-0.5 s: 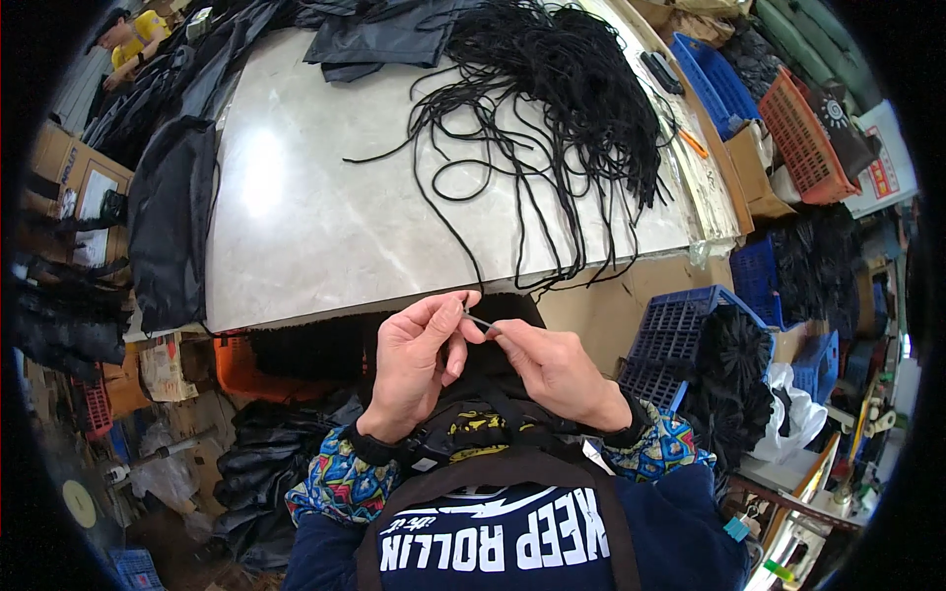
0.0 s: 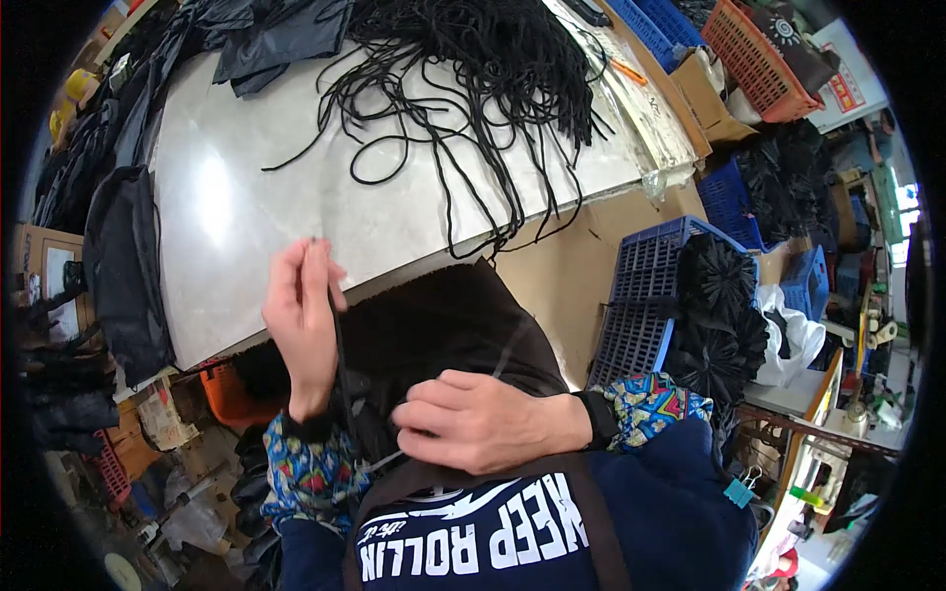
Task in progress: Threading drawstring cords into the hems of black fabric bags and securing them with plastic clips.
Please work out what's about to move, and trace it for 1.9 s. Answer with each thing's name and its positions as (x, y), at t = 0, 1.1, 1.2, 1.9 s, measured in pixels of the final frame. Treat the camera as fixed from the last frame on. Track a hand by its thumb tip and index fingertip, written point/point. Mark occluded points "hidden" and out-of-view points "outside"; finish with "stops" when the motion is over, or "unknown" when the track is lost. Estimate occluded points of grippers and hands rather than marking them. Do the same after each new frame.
black fabric bag: (281, 37) (259, 130) (254, 148) (245, 223)
black drawstring cord: (340, 355) (410, 218) (391, 222) (349, 263)
thin metal threading needle: (381, 462) (423, 224) (407, 231) (362, 276)
left hand: (322, 254)/(333, 249) (293, 217)/(291, 207) (305, 255)/(301, 240) (298, 301)/(319, 302)
right hand: (440, 450)/(428, 432) (440, 238)/(426, 236) (422, 245)/(409, 243) (357, 309)/(370, 291)

